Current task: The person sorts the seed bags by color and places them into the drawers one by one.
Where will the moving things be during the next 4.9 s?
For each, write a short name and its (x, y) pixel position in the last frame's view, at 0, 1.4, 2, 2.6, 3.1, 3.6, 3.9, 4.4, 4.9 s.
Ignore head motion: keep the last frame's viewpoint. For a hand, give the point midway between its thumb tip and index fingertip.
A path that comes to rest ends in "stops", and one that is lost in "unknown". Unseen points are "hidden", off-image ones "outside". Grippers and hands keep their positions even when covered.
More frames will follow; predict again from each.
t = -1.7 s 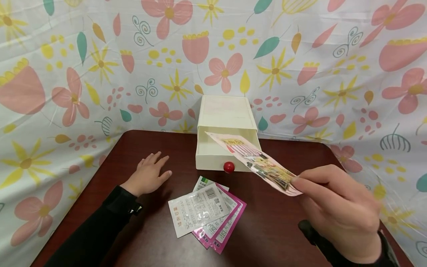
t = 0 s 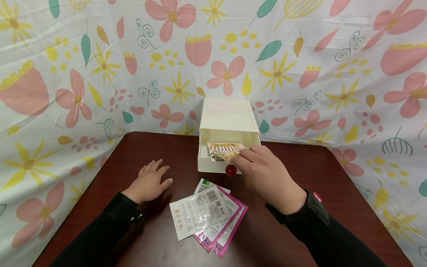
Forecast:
right hand: (242, 165) (241, 163) (274, 159) (299, 168) (292, 177) (280, 187) (268, 191) (238, 204) (229, 207)

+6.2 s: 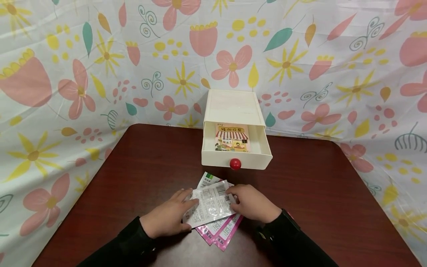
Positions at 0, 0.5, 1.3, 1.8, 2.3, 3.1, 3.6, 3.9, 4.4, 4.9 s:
pink and yellow seed bag with white back: (209, 204) (211, 207) (209, 211) (210, 209) (211, 206) (219, 206) (234, 200) (241, 195) (249, 180) (256, 166)
left hand: (202, 215) (201, 211) (200, 202) (198, 201) (197, 202) (192, 209) (192, 191) (188, 181) unknown
right hand: (234, 200) (234, 203) (236, 207) (240, 206) (241, 205) (253, 206) (276, 202) (287, 204) unknown

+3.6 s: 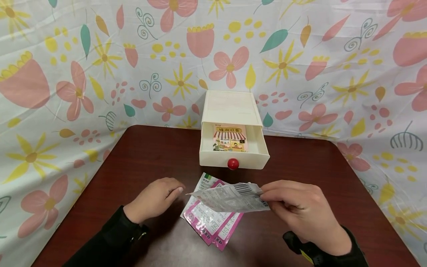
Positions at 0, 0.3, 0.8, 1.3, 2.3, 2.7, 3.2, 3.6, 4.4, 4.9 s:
pink and yellow seed bag with white back: (231, 198) (238, 193) (245, 178) (252, 165) (240, 160) (237, 155) (236, 150) (233, 147) (232, 140) (229, 138)
left hand: (190, 191) (186, 181) unknown
right hand: (272, 200) (283, 202) unknown

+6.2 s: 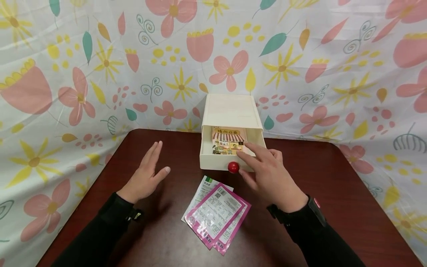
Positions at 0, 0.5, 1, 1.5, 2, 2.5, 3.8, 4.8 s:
left hand: (171, 156) (174, 143) (183, 130) (193, 123) (207, 125) (209, 127) (211, 130) unknown
right hand: (246, 164) (252, 170) (253, 176) (249, 179) (242, 183) (238, 181) (234, 174) unknown

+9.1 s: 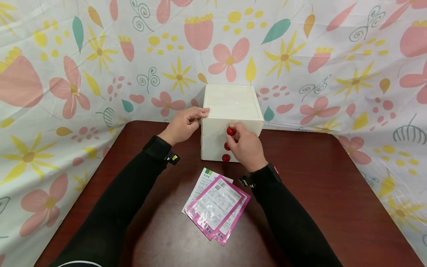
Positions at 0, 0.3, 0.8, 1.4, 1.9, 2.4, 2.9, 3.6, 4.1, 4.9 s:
right hand: (235, 132) (244, 135) (246, 146) (236, 148) (231, 146) (230, 145) (230, 146) (231, 151) (231, 156) (230, 164)

